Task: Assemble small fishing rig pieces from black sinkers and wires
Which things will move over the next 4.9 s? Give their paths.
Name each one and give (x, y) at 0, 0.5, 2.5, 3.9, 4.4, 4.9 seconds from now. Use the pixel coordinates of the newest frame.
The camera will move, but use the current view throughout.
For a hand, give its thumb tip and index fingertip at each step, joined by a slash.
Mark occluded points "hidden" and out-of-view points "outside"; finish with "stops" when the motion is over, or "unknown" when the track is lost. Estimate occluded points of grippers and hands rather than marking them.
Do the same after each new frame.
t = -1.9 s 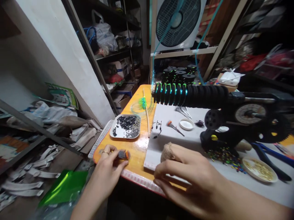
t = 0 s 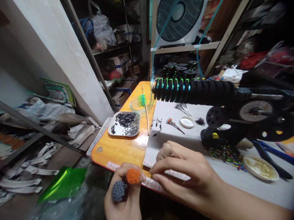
orange-tipped wire bundle: (133, 177) (121, 179) (123, 151) stops
gray-tipped wire bundle: (119, 191) (110, 193) hidden (148, 174) (127, 173) (129, 171)
left hand: (141, 167)/(139, 178) (133, 171)/(132, 180) unknown
right hand: (155, 174)/(151, 179) (156, 174)/(153, 178) (161, 177)/(154, 180) (156, 167)/(153, 172) (155, 172)/(150, 173) (156, 171)/(152, 176)

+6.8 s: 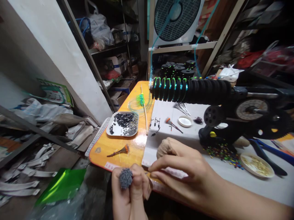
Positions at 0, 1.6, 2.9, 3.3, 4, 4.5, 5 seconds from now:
gray-tipped wire bundle: hidden (130, 181) (119, 125) (118, 120) (125, 168) (126, 170) (122, 183)
black sinker rig piece: hidden hidden hidden hidden (149, 174) (152, 174) (154, 177)
right hand: (154, 171)/(150, 175) (156, 176)/(150, 181) (160, 156)/(157, 164) (160, 154)/(157, 161) (165, 182)/(169, 194) (161, 174)/(167, 185) (157, 177)/(151, 181)

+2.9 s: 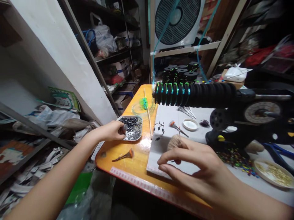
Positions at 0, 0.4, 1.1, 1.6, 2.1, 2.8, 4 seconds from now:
gray-tipped wire bundle: (123, 129) (122, 125) (130, 174) (131, 176) (127, 190) (129, 182) (136, 168)
black sinker rig piece: hidden hidden (153, 181) (156, 181) (159, 184) hidden hidden
left hand: (128, 135)/(123, 136) (128, 134)/(125, 134) (157, 180)/(149, 177) (159, 180)/(152, 177) (157, 189)/(154, 187) (150, 173)/(149, 182) (146, 170)/(146, 163)
right hand: (165, 163)/(161, 170) (164, 160)/(162, 167) (171, 189)/(175, 203) (166, 181)/(173, 193) (162, 185)/(156, 189) (164, 185)/(156, 182) (164, 176)/(159, 181)

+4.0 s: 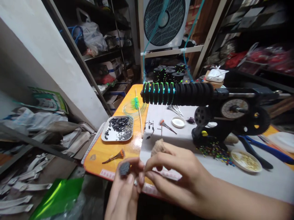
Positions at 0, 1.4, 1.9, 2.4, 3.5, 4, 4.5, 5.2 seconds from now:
orange-tipped wire bundle: (116, 156) (116, 156) (116, 156) (116, 156) (116, 156) (116, 156) (116, 156) (106, 159)
gray-tipped wire bundle: (124, 169) (126, 172) (125, 180) (123, 191) hidden hidden hidden (99, 172)
left hand: (134, 169)/(135, 162) (139, 170)/(134, 182) unknown
right hand: (150, 174)/(146, 179) (149, 173)/(145, 180) (149, 178)/(149, 184) (148, 175)/(146, 183) (164, 137)/(158, 139) (175, 95)/(166, 102) (173, 126)/(162, 128) (145, 187)/(142, 191)

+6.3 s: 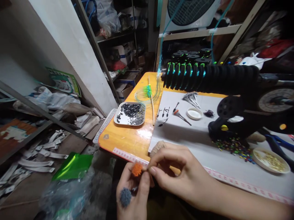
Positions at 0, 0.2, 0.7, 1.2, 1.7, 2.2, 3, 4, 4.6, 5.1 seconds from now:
orange-tipped wire bundle: (137, 170) (128, 169) (125, 168) (131, 186) (119, 156) (131, 142) stops
gray-tipped wire bundle: (125, 197) (117, 194) (111, 192) (124, 209) (106, 174) (123, 157) (136, 165) (125, 172) (133, 163) (131, 172)
left hand: (148, 167)/(147, 171) (137, 167)/(140, 178) (135, 169)/(136, 187) (141, 177)/(142, 183) (124, 152)/(123, 155) (130, 155)/(135, 151) (147, 164)/(147, 167) (134, 168)/(138, 178) (142, 165)/(151, 169) unknown
right hand: (150, 170)/(148, 176) (151, 172)/(147, 179) (154, 171)/(147, 177) (150, 176)/(146, 181) (158, 159)/(160, 168) (152, 153)/(151, 159) (152, 162)/(151, 168) (155, 158)/(153, 167) (154, 166)/(149, 168) (153, 175)/(149, 174)

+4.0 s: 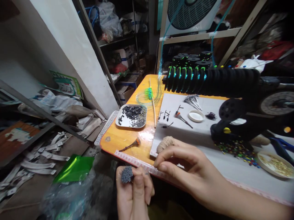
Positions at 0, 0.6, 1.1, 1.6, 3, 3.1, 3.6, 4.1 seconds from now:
gray-tipped wire bundle: (127, 175) (135, 166) (134, 175) (131, 187) (139, 117) (139, 115) (129, 116) (139, 163)
left hand: (136, 171)/(140, 181) (144, 168)/(153, 172) unknown
right hand: (157, 161)/(156, 171) (156, 169)/(151, 172) (155, 179)/(151, 177) (155, 177)/(151, 182) (165, 176)/(160, 181) (165, 175)/(160, 181) (168, 168)/(164, 176) (174, 172)/(177, 181)

